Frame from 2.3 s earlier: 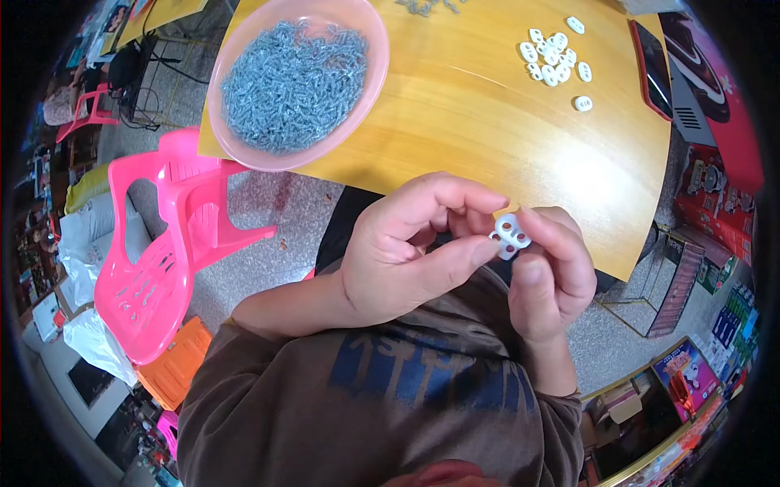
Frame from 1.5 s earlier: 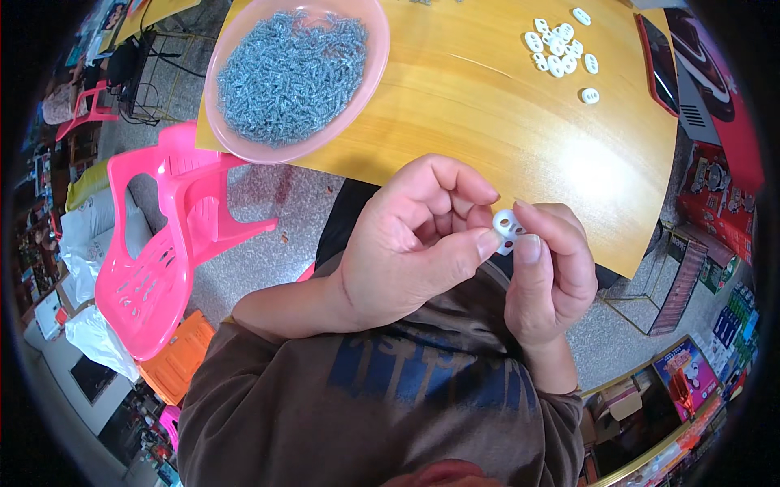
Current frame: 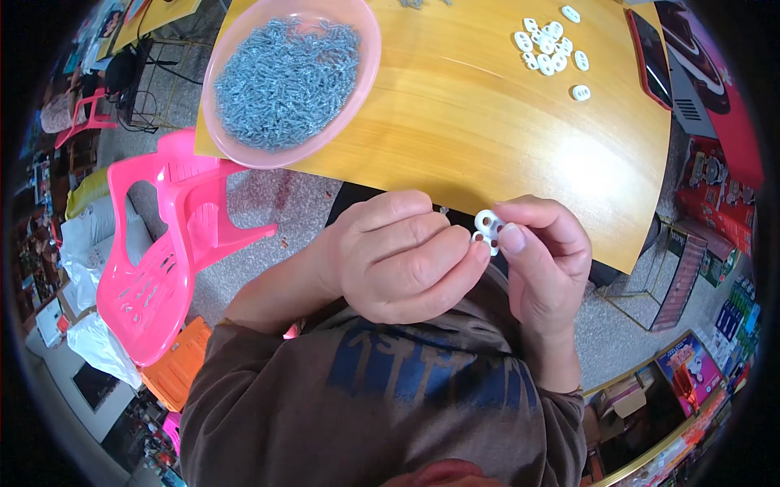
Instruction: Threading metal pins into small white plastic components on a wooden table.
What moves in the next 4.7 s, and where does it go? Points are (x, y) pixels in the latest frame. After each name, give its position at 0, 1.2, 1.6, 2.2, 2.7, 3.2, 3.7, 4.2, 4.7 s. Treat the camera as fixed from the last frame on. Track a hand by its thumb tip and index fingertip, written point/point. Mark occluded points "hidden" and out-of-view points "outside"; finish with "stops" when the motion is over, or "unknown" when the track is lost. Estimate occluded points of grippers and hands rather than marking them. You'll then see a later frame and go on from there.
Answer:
white two-hole cord-lock plunger: (483, 242) (453, 215) (456, 222) (466, 241) (466, 237) (467, 233) (473, 233) stops
small metal spring: hidden (463, 227) (471, 232) (481, 237) (481, 231) (478, 227) hidden hidden hidden
left hand: (451, 254)/(477, 250) (433, 222)/(436, 204) (439, 230)/(456, 189) (460, 262)/(469, 223) (459, 259)/(464, 220) (464, 255)/(464, 216) (465, 256)/(458, 215) (464, 247)/(462, 214) (465, 243)/(458, 210)
right hand: (513, 233)/(508, 207) (506, 222)/(483, 187) (521, 224)/(493, 192) (517, 230)/(492, 196) (514, 234)/(504, 197) (495, 244)/(503, 203) (502, 240)/(500, 201) (509, 238)/(506, 198) (496, 242)/(499, 201)

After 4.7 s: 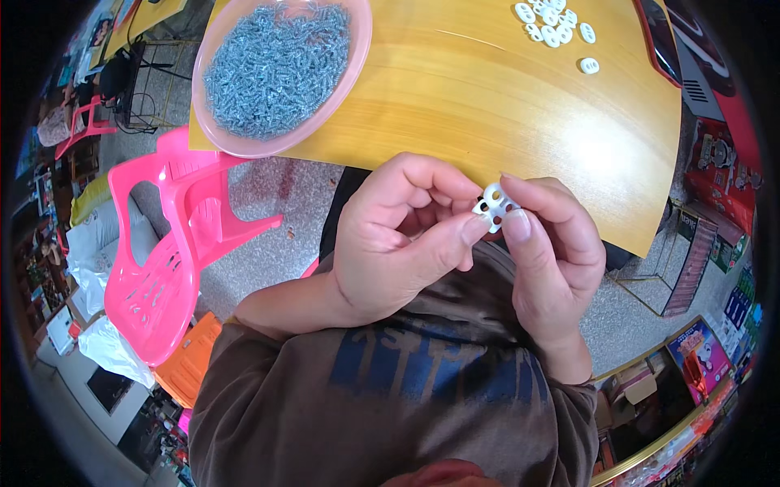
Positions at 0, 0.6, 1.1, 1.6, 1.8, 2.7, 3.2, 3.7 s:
white oval cord-lock housing: (500, 200) (501, 207) (496, 216) (494, 222) (495, 225) (492, 234) (495, 240) (502, 234)
white two-hole cord-lock plunger: (487, 214) (491, 224) (487, 232) (488, 241) (488, 243) (486, 249) (490, 251) (499, 246)
left hand: (473, 225)/(464, 189) (468, 241)/(467, 203) (471, 242)/(459, 193) (474, 249)/(473, 199) (466, 255)/(481, 197) (468, 256)/(480, 219) (472, 260)/(481, 225) (481, 251)/(487, 219)
right hand: (507, 223)/(509, 178) (492, 242)/(507, 183) (496, 250)/(503, 192) (488, 261)/(498, 201) (479, 268)/(498, 202) (480, 268)/(493, 211) (481, 266)/(493, 221) (487, 259)/(502, 212)

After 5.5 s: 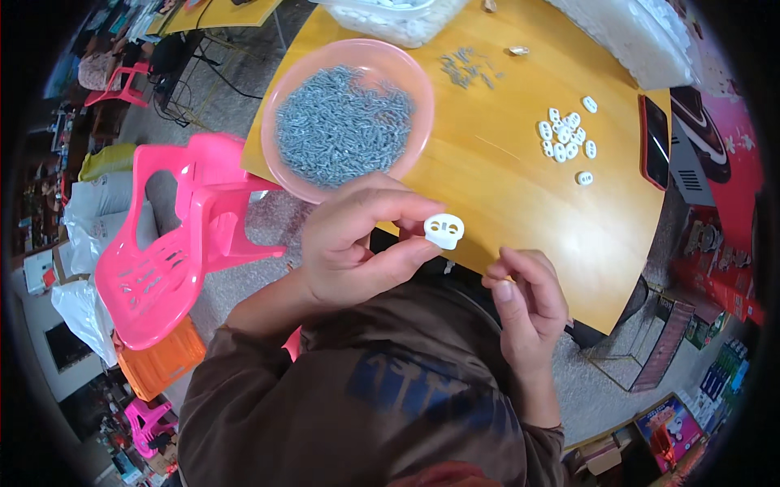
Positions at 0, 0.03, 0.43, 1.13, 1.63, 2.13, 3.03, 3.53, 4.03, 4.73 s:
white oval cord-lock housing: (444, 226) (447, 230) (469, 265) (481, 248) hidden hidden hidden hidden hidden hidden
white two-hole cord-lock plunger: (441, 242) (445, 246) (465, 276) (485, 259) hidden hidden hidden hidden hidden hidden
white oval cord-lock housing: (584, 178) (584, 178) (584, 178) (584, 178) (584, 178) (584, 178) (591, 261) (555, 277) (548, 261) (566, 238)
left hand: (426, 243)/(431, 208) (427, 248)/(433, 211) (449, 278)/(459, 243) (469, 248)/(482, 234) (434, 9)/(433, 8) (580, 191)/(582, 177) (579, 267)/(610, 243) (535, 284)/(565, 262) (534, 268)/(551, 251) (540, 184)/(549, 172)
right hand: (500, 286)/(503, 251) (498, 286)/(503, 248) (466, 292)/(479, 246) (483, 273)/(493, 239) (566, 260)/(567, 244) (562, 262)/(563, 248) (605, 282)/(600, 252) (569, 285)/(568, 253) (556, 281)/(561, 237) (570, 246)/(568, 227)

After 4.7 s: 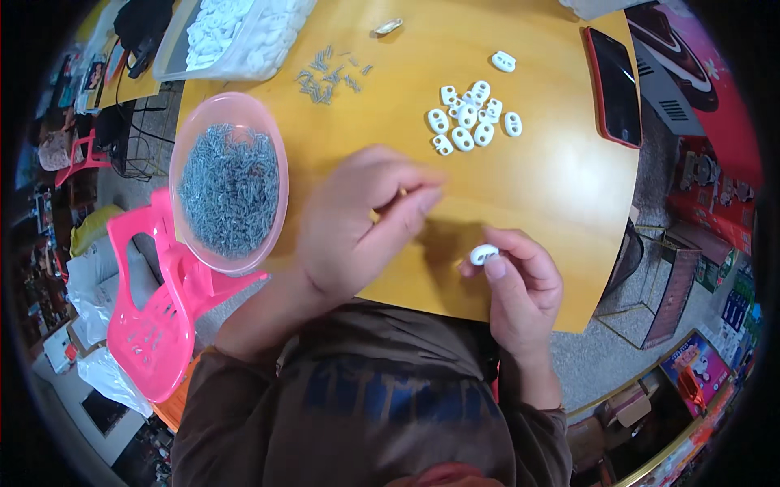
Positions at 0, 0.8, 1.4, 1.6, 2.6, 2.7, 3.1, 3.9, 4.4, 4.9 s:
white oval cord-lock housing: (484, 254) (472, 258) (411, 301) (403, 306) (362, 331) (381, 325) (360, 269) (316, 202) (294, 167) hidden
white two-hole cord-lock plunger: (458, 107) (420, 204) (385, 293) (366, 311) (316, 329) (319, 330) (320, 329) (315, 325) (307, 328) (228, 290)
left hand: (425, 203)/(436, 182) (443, 95)/(429, 88) (375, 304)/(369, 299) (352, 324)/(345, 321) (302, 330)/(311, 320) (303, 328)/(315, 321) (313, 330)/(325, 322) (307, 326)/(318, 320) (301, 330)/(309, 321) (226, 304)/(222, 277)
right hand: (491, 264)/(488, 239) (489, 267)/(483, 247) (410, 307)/(396, 293) (376, 321)/(368, 312) (349, 343)/(343, 329) (358, 331)/(349, 315) (331, 259)/(313, 257) (268, 208)/(270, 193) (244, 203)/(260, 193) (225, 276)/(247, 277)

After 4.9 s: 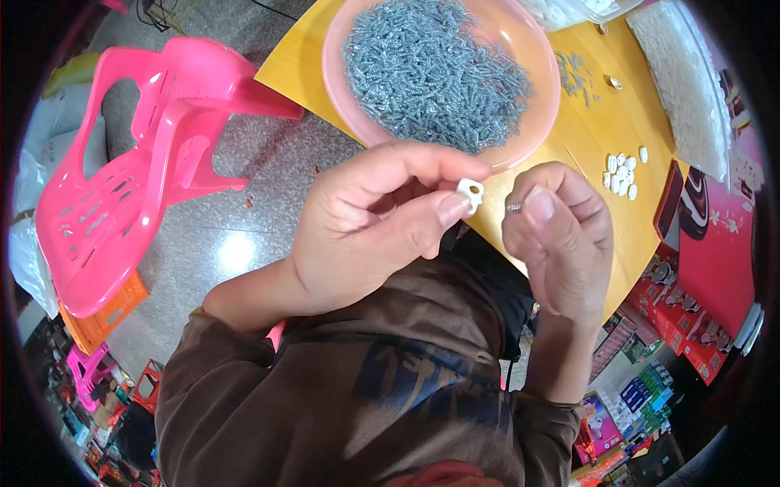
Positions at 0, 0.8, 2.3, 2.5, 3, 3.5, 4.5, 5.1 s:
white two-hole cord-lock plunger: (469, 195) (481, 220) (482, 222) (483, 223) (491, 231) (497, 228) (508, 250) (507, 248)
small metal spring: (513, 207) (497, 229) (496, 228) (498, 229) (506, 235) (514, 241) hidden (518, 262)
left hand: (452, 211)/(478, 174) (463, 236)/(485, 202) (461, 239)/(481, 210) (463, 239)/(485, 209) (466, 239)/(490, 211) (476, 247)/(501, 205) (483, 260)/(525, 238) (494, 254)/(506, 233)
right hand: (536, 186)/(518, 196) (519, 215)/(507, 225) (513, 225)/(503, 231) (516, 228)/(507, 228) (506, 231)/(507, 233) (517, 245)/(516, 237) (523, 271)/(503, 271) (505, 299)/(501, 286)

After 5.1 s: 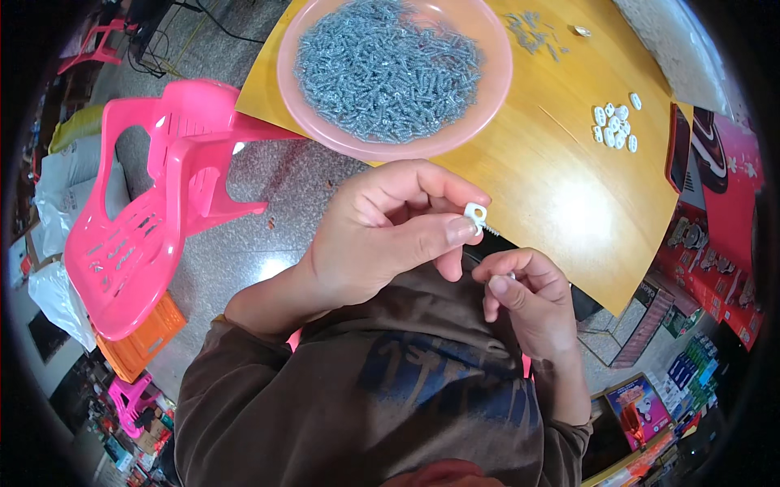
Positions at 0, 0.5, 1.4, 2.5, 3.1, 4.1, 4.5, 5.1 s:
white oval cord-lock housing: (511, 278) (541, 268) (544, 266) (539, 261) (542, 261) (540, 262) (549, 264) (548, 260)
white two-hole cord-lock plunger: (475, 217) (474, 226) (507, 253) (507, 251) (515, 254) (523, 255) (531, 260) (532, 264)
small metal spring: (491, 230) (488, 238) (524, 263) (521, 254) (528, 257) hidden hidden hidden
left hand: (461, 225)/(473, 202) (464, 232)/(479, 210) (499, 259)/(509, 238) (500, 258)/(507, 235) (511, 262)/(517, 244) (514, 263)/(517, 247) (519, 267)/(525, 250) (518, 271)/(520, 252)
right hand: (501, 277)/(496, 264) (555, 268)/(541, 239) (540, 297)/(564, 236) (522, 284)/(554, 252) (522, 285)/(557, 252) (529, 280)/(556, 255) (538, 286)/(567, 255) (544, 287)/(560, 246)

